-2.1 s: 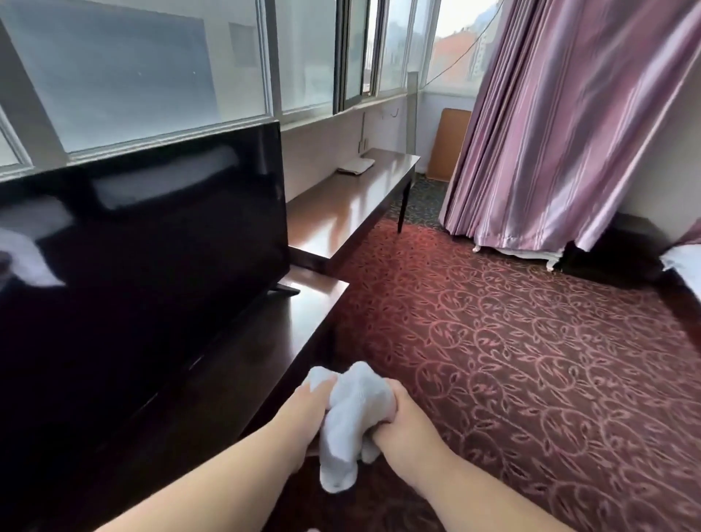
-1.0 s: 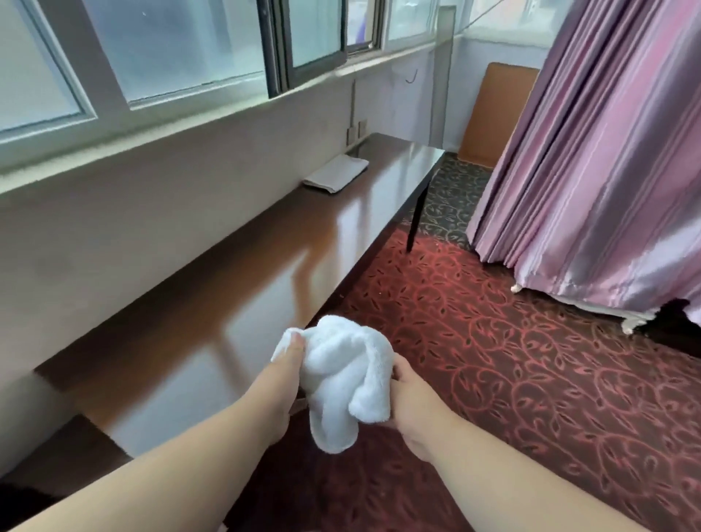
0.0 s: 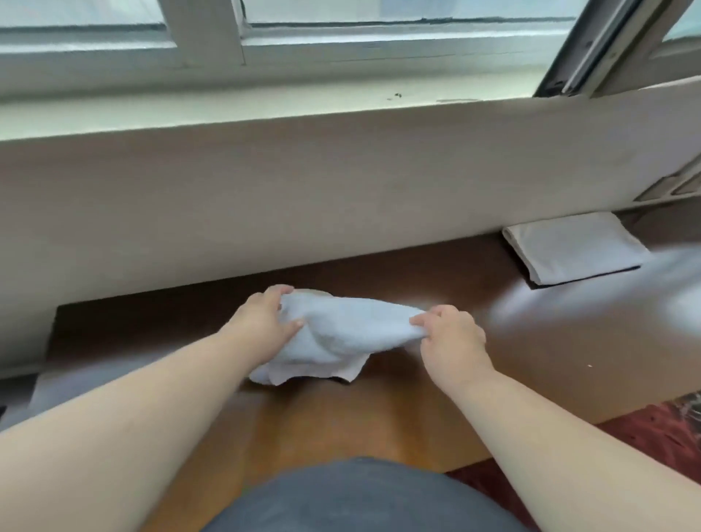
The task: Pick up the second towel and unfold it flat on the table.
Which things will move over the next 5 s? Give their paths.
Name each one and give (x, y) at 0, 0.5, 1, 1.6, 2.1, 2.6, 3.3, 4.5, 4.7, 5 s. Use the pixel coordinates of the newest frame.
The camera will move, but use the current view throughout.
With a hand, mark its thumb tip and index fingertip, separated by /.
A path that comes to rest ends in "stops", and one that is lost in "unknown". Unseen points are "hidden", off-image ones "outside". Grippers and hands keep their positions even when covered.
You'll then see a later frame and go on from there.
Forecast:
white towel: (334, 331) (331, 337) (298, 352) (285, 339) (303, 338) (318, 348) (362, 356) (442, 361) (441, 358) (438, 352)
left hand: (303, 318)/(290, 288) (263, 362)/(247, 365) (279, 337)/(267, 323) (248, 314)/(254, 314) (158, 327)/(159, 326) (211, 344)/(223, 312) (339, 281)/(330, 275) (457, 308)/(465, 284) (448, 319)/(450, 291) (446, 313)/(450, 283)
right hand: (432, 337)/(410, 320) (405, 348)/(421, 333) (282, 322)/(260, 311) (289, 291)/(287, 297) (428, 296)/(437, 294) (422, 353)/(440, 359) (470, 363)/(487, 370) (566, 380)/(569, 369) (577, 383)/(576, 366) (460, 381)/(477, 339)

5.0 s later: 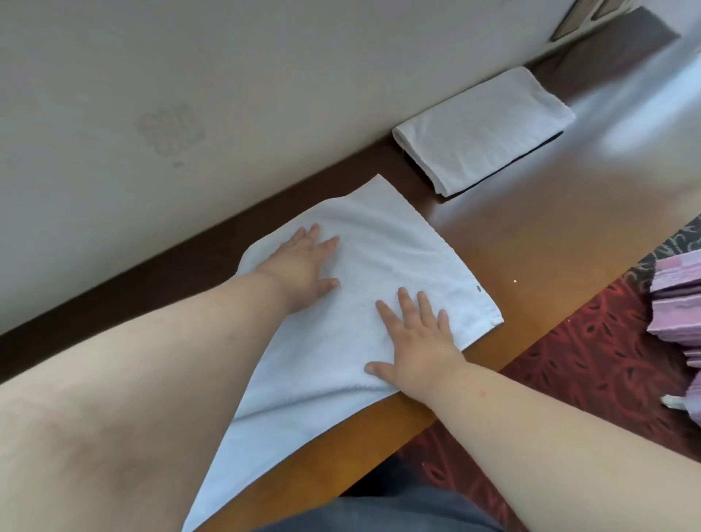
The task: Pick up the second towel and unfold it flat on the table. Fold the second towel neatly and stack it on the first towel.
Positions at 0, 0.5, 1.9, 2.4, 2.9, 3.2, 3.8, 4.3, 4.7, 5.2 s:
white towel: (334, 329) (268, 355) (228, 325) (226, 367) (234, 361) (225, 374) (245, 373) (283, 359) (328, 340) (360, 325)
left hand: (335, 275)/(333, 231) (138, 349)/(144, 324) (104, 369)/(75, 326) (94, 369)/(72, 324) (31, 352)/(14, 336) outside (31, 324)/(51, 322) (149, 251)/(141, 255) (293, 188)/(295, 193) (371, 178)/(373, 183)
right hand: (366, 357)/(379, 296) (335, 336)/(359, 285) (123, 393)/(135, 323) outside outside outside (124, 475)/(136, 481) (315, 416)/(303, 420) (427, 371)/(413, 373) (474, 336)/(468, 344)

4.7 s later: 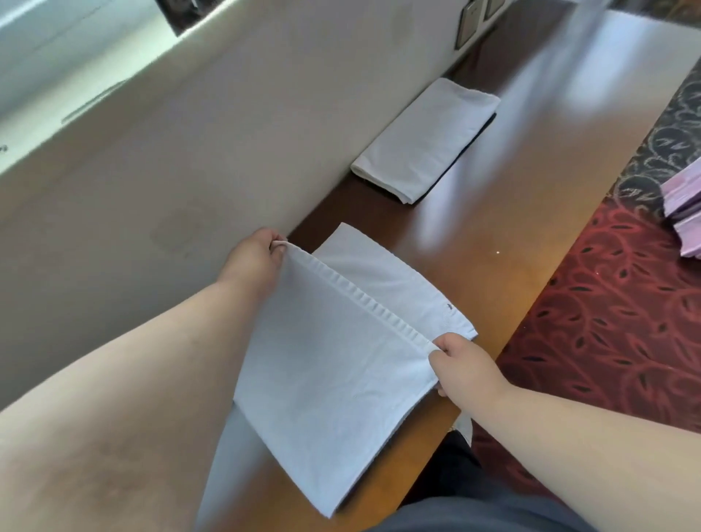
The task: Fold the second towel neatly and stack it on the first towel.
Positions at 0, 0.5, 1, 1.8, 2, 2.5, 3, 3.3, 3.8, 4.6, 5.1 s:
white towel: (345, 356) (372, 337) (366, 345) (351, 341) (342, 340) (271, 387) (305, 414) (307, 413) (307, 412) (302, 410) (309, 413)
left hand: (278, 244)/(281, 247) (342, 213)/(345, 216) (342, 227)/(330, 223) (249, 321)/(234, 312) (235, 333)/(224, 324) (167, 460)/(155, 468) outside outside (265, 433)/(223, 394) outside/(308, 481) outside
right hand: (437, 356)/(428, 361) (475, 313)/(472, 322) (465, 322)/(472, 325) (382, 411)/(394, 425) (365, 406)/(378, 411) (341, 396)/(349, 397) (377, 348)/(388, 343) (402, 375)/(421, 361) (318, 380)/(302, 321) (430, 435)/(380, 383) (440, 383)/(430, 387)

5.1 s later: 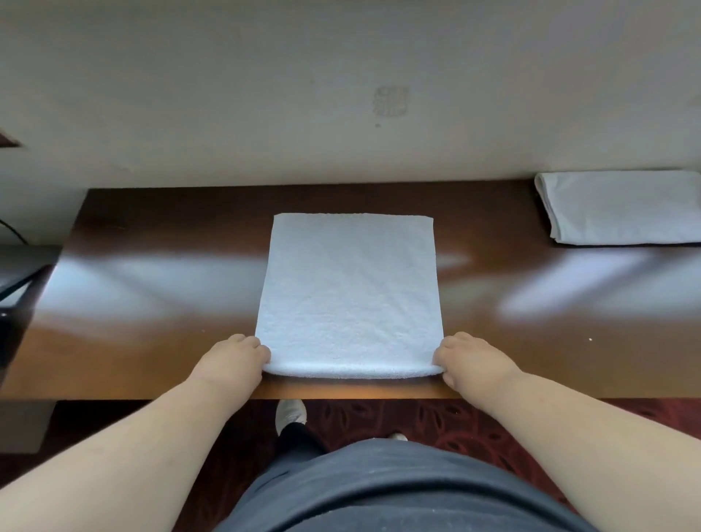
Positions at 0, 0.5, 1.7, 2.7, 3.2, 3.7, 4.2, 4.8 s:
white towel: (350, 294) (351, 268) (347, 245) (352, 252) (347, 244) (488, 264) (635, 288) (661, 206)
left hand: (251, 362)/(264, 357) (259, 260)/(256, 264) (325, 247)/(320, 218) (291, 232)/(280, 242) (272, 212)/(277, 209) (387, 220)/(400, 208) (522, 249)/(523, 231) (573, 180)/(571, 170)
right hand: (449, 367)/(438, 365) (442, 268)/(438, 271) (358, 242)/(376, 218) (407, 239)/(424, 250) (433, 230)/(437, 222) (619, 258)/(607, 230) outside outside

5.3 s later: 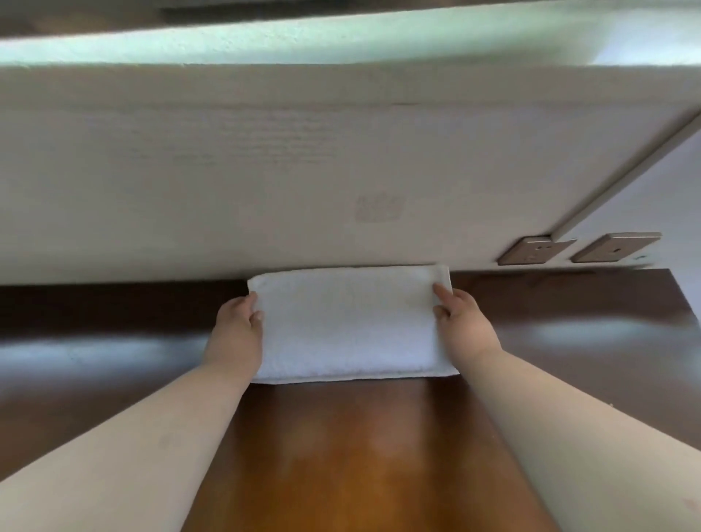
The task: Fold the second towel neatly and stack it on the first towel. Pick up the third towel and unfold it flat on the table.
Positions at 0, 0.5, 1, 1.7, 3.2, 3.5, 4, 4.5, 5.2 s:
left hand: (254, 309)/(249, 293) (261, 313)/(245, 316) (264, 325)/(239, 310) outside unknown
right hand: (440, 307)/(434, 285) (443, 313)/(458, 318) (443, 310)/(468, 308) outside unknown

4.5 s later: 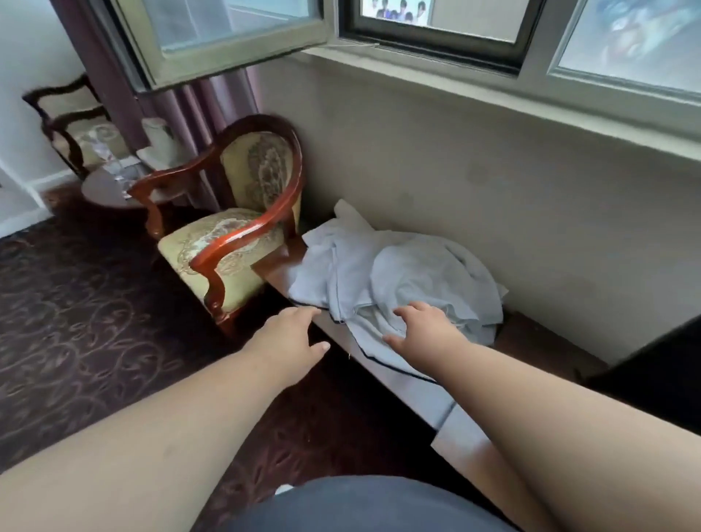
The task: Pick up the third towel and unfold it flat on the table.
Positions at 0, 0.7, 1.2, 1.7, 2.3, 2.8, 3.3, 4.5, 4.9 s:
white towel: (422, 281) (422, 281) (416, 270) (430, 241) (528, 316) outside hidden hidden hidden
left hand: (327, 340)/(316, 306) (365, 269)/(365, 256) (386, 262)/(379, 256) (420, 225)/(424, 229) (535, 262)/(549, 287) outside unknown
right hand: (384, 334)/(398, 314) (411, 288)/(418, 284) (386, 280)/(414, 271) (418, 240)/(422, 237) (492, 273)/(558, 284) outside unknown

